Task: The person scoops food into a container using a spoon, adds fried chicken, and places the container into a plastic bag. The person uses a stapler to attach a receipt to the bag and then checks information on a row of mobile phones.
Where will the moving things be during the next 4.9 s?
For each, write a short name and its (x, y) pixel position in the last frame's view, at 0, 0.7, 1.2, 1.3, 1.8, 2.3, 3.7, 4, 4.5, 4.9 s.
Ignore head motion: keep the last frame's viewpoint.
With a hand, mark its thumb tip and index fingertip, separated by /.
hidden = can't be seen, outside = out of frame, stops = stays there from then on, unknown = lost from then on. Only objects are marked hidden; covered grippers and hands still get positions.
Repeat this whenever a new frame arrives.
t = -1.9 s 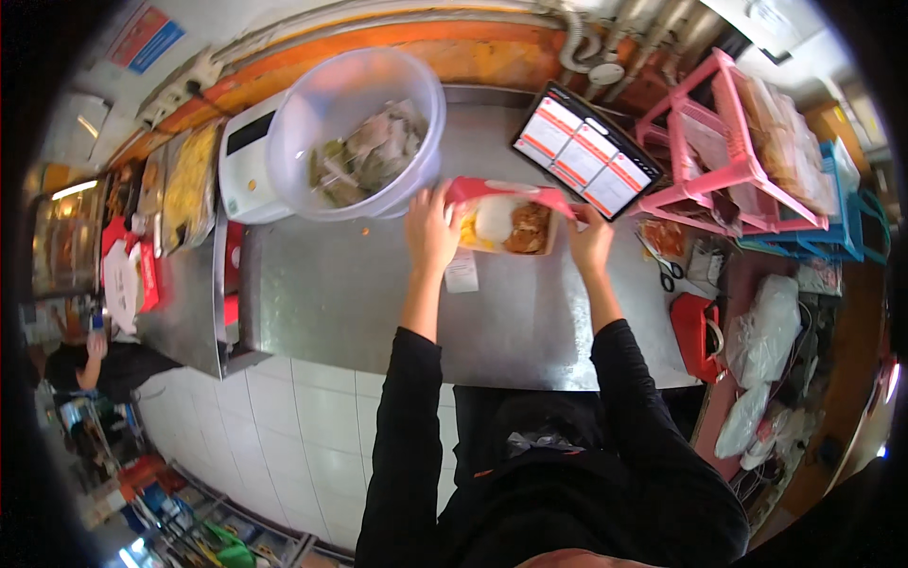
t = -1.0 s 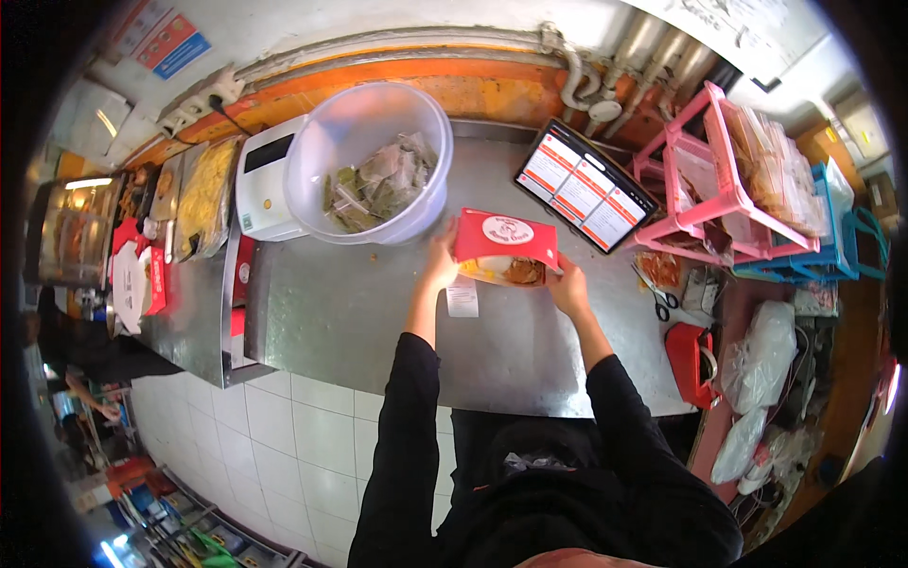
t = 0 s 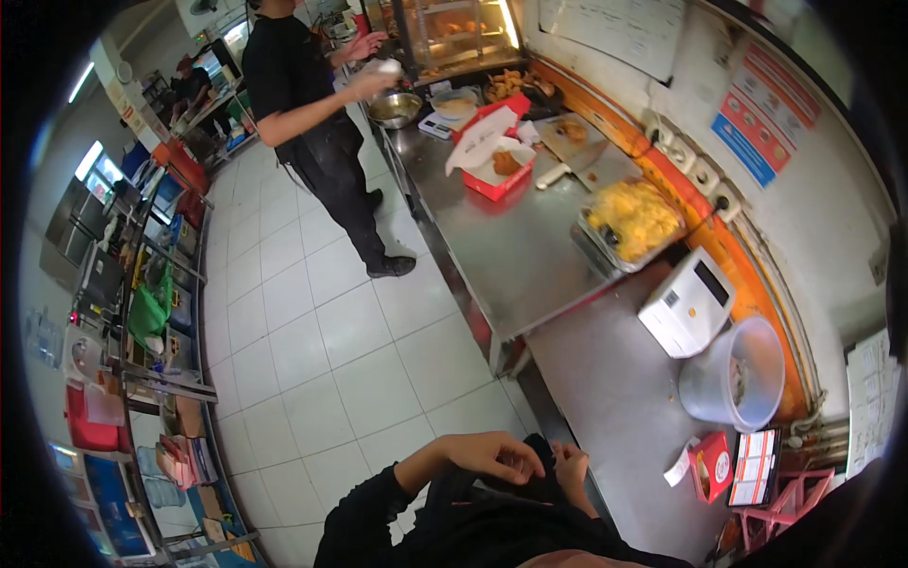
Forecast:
cream-lidded takeaway box: (494, 163) (494, 163) (494, 163) (494, 163) (494, 163) (491, 141) (558, 252) (540, 267) stops
white printed receipt with QR code: hidden hidden (428, 46) (428, 46) (373, 144) (495, 167) (537, 213) (596, 218) (602, 230) (610, 236)
black serving spoon: (607, 234) (607, 234) (607, 234) (607, 234) (607, 234) (619, 260) (617, 261) (605, 238) (600, 244) (614, 247)
left hand: (521, 483)/(537, 476) (415, 224)/(421, 226) (425, 163)/(432, 166) (395, 134)/(396, 135) (381, 91)/(387, 84) (471, 120)/(468, 98) (536, 228)/(549, 205) (573, 233)/(584, 217) (566, 233)/(585, 219) (579, 240)/(591, 228)
right hand: (565, 441)/(560, 450) (542, 205)/(550, 199) (550, 211)/(558, 220) (520, 141)/(528, 146) (373, 101)/(383, 96) (619, 272)/(619, 264) (621, 253)/(618, 262) (599, 243)/(599, 246) (608, 249)/(603, 247) (622, 245)/(623, 252)

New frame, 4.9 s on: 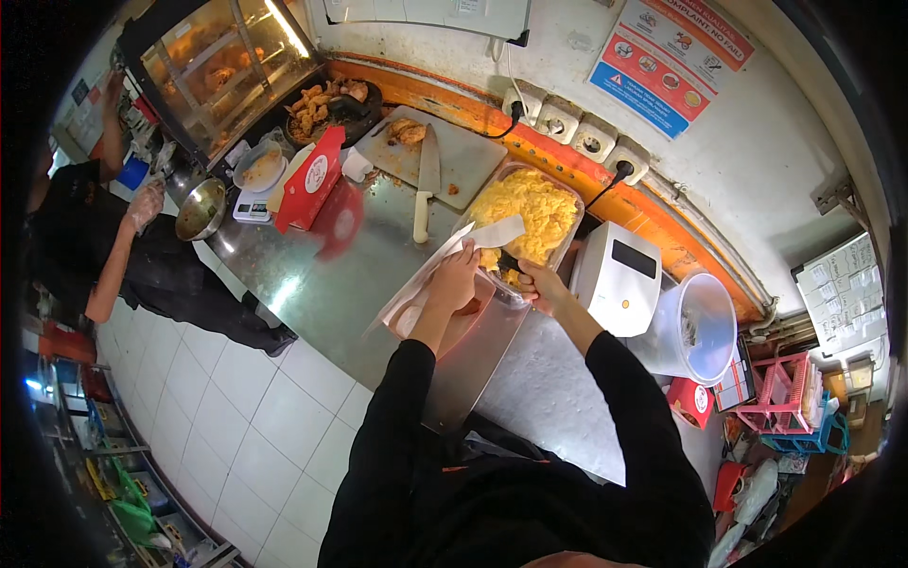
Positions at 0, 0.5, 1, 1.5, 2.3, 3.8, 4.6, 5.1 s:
cream-lidded takeaway box: (441, 305) (442, 305) (439, 306) (439, 314) (551, 415) (635, 476) (686, 451) (727, 456)
white printed receipt with QR code: (494, 234) (425, 249) (405, 298) (306, 235) (526, 362) (650, 448) (713, 423) (772, 453)
black serving spoon: (511, 264) (531, 275) (447, 326) (501, 292) (505, 267) hidden hidden hidden
orange sauce sachet: hidden hidden hidden hidden hidden hidden (739, 439) (717, 446)
left hand: (467, 273)/(475, 250) (444, 323)/(443, 278) (418, 348)/(405, 306) (354, 283)/(327, 244) (536, 401)/(539, 379) (640, 460)/(637, 451) (694, 436)/(690, 431) (736, 477)/(745, 470)
right hand: (520, 261)/(524, 268) (547, 286)/(540, 287) (475, 343)/(467, 333) (523, 310)/(512, 308) (568, 419)/(569, 416) (654, 478)/(650, 478) (741, 438)/(737, 438) (736, 473)/(743, 467)

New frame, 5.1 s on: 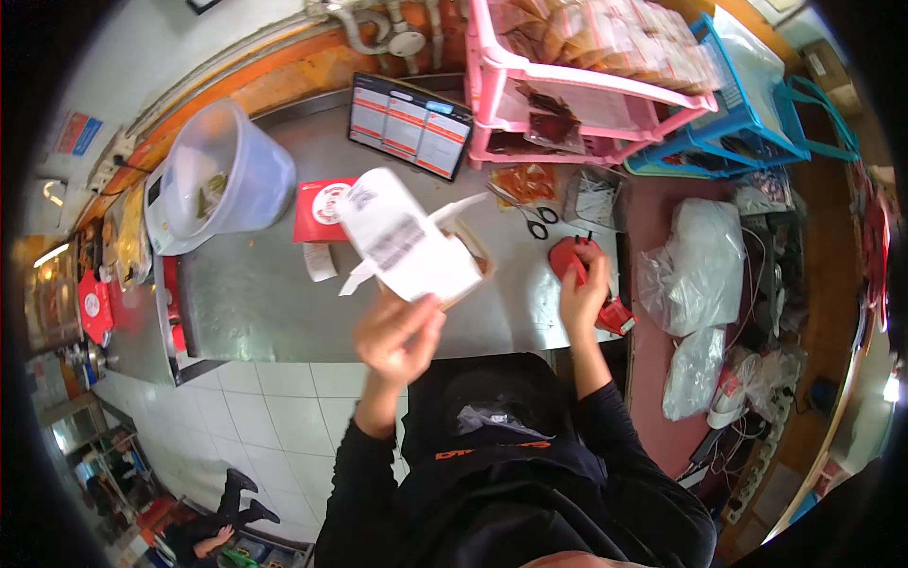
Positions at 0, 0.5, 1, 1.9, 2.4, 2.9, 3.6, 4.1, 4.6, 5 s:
cream-lidded takeaway box: (454, 260) (454, 260) (454, 260) (454, 260) (454, 260) (454, 260) (454, 260) (426, 268) (444, 276) (458, 281)
white printed receipt with QR code: (402, 239) (518, 281) (543, 293) stops
black pen: (582, 253) (624, 279) (547, 320) (552, 333) (555, 338) (605, 310) (576, 260) stops
orange sauce sachet: (465, 240) (396, 282) (396, 282) (396, 282) (396, 282) (396, 282) (396, 282) (396, 282) hidden hidden
left hand: (435, 312)/(432, 293) (510, 319)/(511, 295) (512, 326)/(512, 293) unknown
right hand: (575, 267)/(580, 250) (624, 273)/(627, 276) (549, 316)/(547, 313) (552, 330)/(550, 327) (556, 336)/(554, 333) (604, 308)/(601, 309) (560, 270)/(595, 232) (476, 206)/(482, 198) (516, 265)/(516, 256) (517, 291)/(516, 268)

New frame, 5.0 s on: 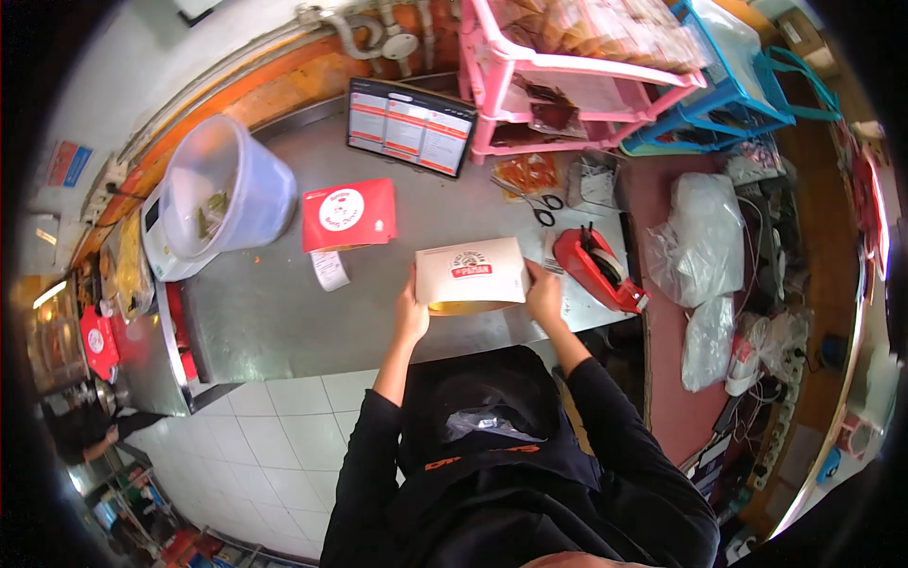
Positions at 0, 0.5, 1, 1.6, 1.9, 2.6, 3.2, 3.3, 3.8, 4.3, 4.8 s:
cream-lidded takeaway box: (471, 275) (457, 292) (461, 301) (465, 295) (471, 294) (480, 286) (475, 277) (475, 277) (475, 277) (458, 278) (482, 277)
white printed receipt with QR code: (550, 253) (550, 253) (550, 253) (550, 253) (550, 253) (550, 253) (550, 253) (550, 253) (517, 275) (479, 276) (500, 282)
left hand: (427, 283)/(421, 264) (415, 284)/(417, 287) (418, 291)/(413, 287) (447, 312)/(439, 264) (447, 332)/(471, 301) (477, 319)/(469, 310) (491, 306)/(490, 303) (535, 309)/(535, 300) (505, 272)/(504, 264) (475, 297)/(465, 266) (456, 273)/(457, 249)
right hand: (529, 279)/(525, 257) (494, 278)/(507, 286) (496, 288)/(513, 278) (486, 330)/(477, 274) (499, 327)/(490, 312) (644, 305)/(636, 304) (614, 285)/(619, 278) (620, 280)/(625, 269) (661, 290)/(659, 292) (501, 284)/(516, 273) (701, 338)/(703, 332)

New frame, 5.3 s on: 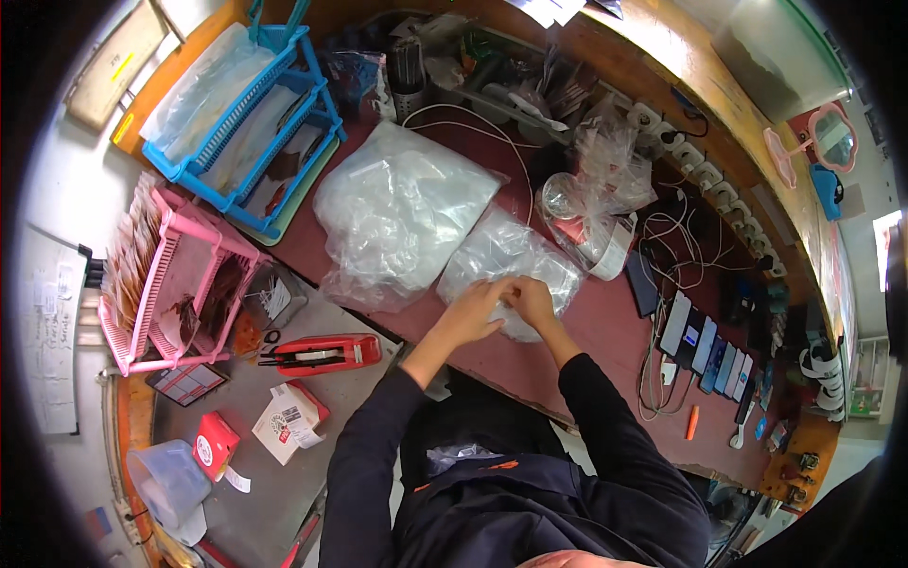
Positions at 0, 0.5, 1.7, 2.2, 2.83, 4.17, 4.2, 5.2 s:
clear plastic bag: (518, 284) (569, 253) (544, 304) (476, 269) (520, 291) (503, 307) stops
small pack of clear plastic bags: (508, 267) (525, 269) (490, 221) stops
left hand: (506, 315)/(510, 278) (508, 253)/(521, 231) (542, 318)/(530, 329) (484, 311)/(479, 300) (497, 311)/(476, 323) (468, 344)/(463, 342) (466, 342)/(462, 339) (453, 352)/(454, 352)
right hand: (506, 300)/(512, 290) (613, 246)/(609, 240) (525, 328)/(529, 328) (551, 310)/(553, 276) (518, 308)/(513, 314) (559, 105)/(564, 108) (561, 105)/(566, 108) (583, 85)/(591, 86)

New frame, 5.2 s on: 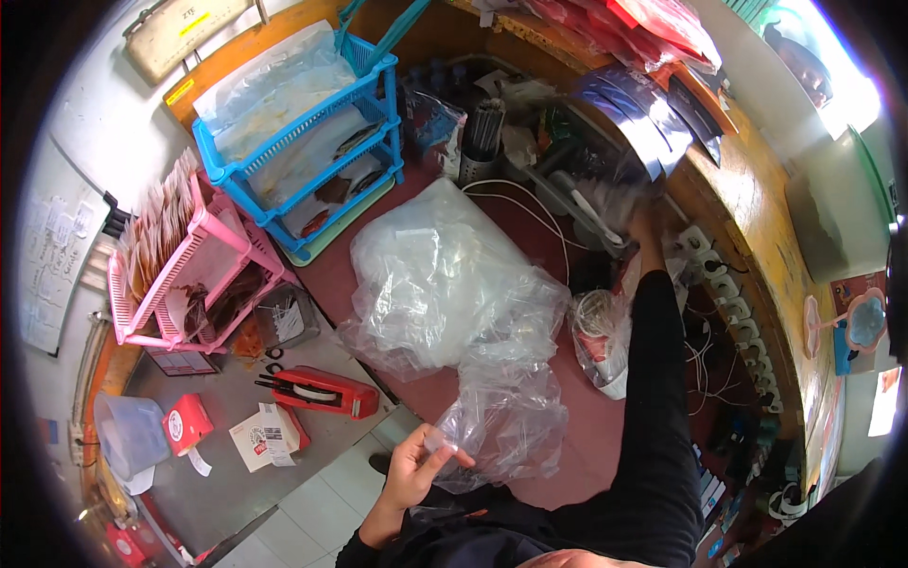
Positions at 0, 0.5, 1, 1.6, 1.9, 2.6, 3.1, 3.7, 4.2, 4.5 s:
cream-lidded takeaway box: (268, 435) (268, 435) (268, 435) (268, 435) (266, 425) (212, 518) (270, 498) (187, 526) (227, 497) (249, 487)
white printed receipt with QR code: (274, 435) (274, 435) (274, 435) (276, 423) (278, 417) hidden hidden (191, 531) (231, 496) hidden
clear plastic bag: (504, 423) (489, 431) (471, 437) (242, 522) (222, 520) (213, 528) (242, 506) (192, 527) (237, 502) (255, 485)
left hand: (449, 451)/(449, 448) (416, 453)/(412, 436) (437, 450)/(416, 410) (227, 557)/(200, 531) (210, 523)/(199, 507) (187, 538)/(179, 527) (223, 539)/(196, 515) (178, 542)/(174, 531) (259, 550)/(238, 528) (258, 500)/(234, 470)
right hand: (643, 193)/(650, 195) (644, 198)/(651, 203) (694, 241)/(694, 234) (246, 434)/(232, 428) (286, 437)/(245, 402) (238, 533)/(200, 502) (289, 496)/(251, 487) (238, 536)/(230, 525) (251, 492)/(246, 469) (265, 486)/(262, 471)

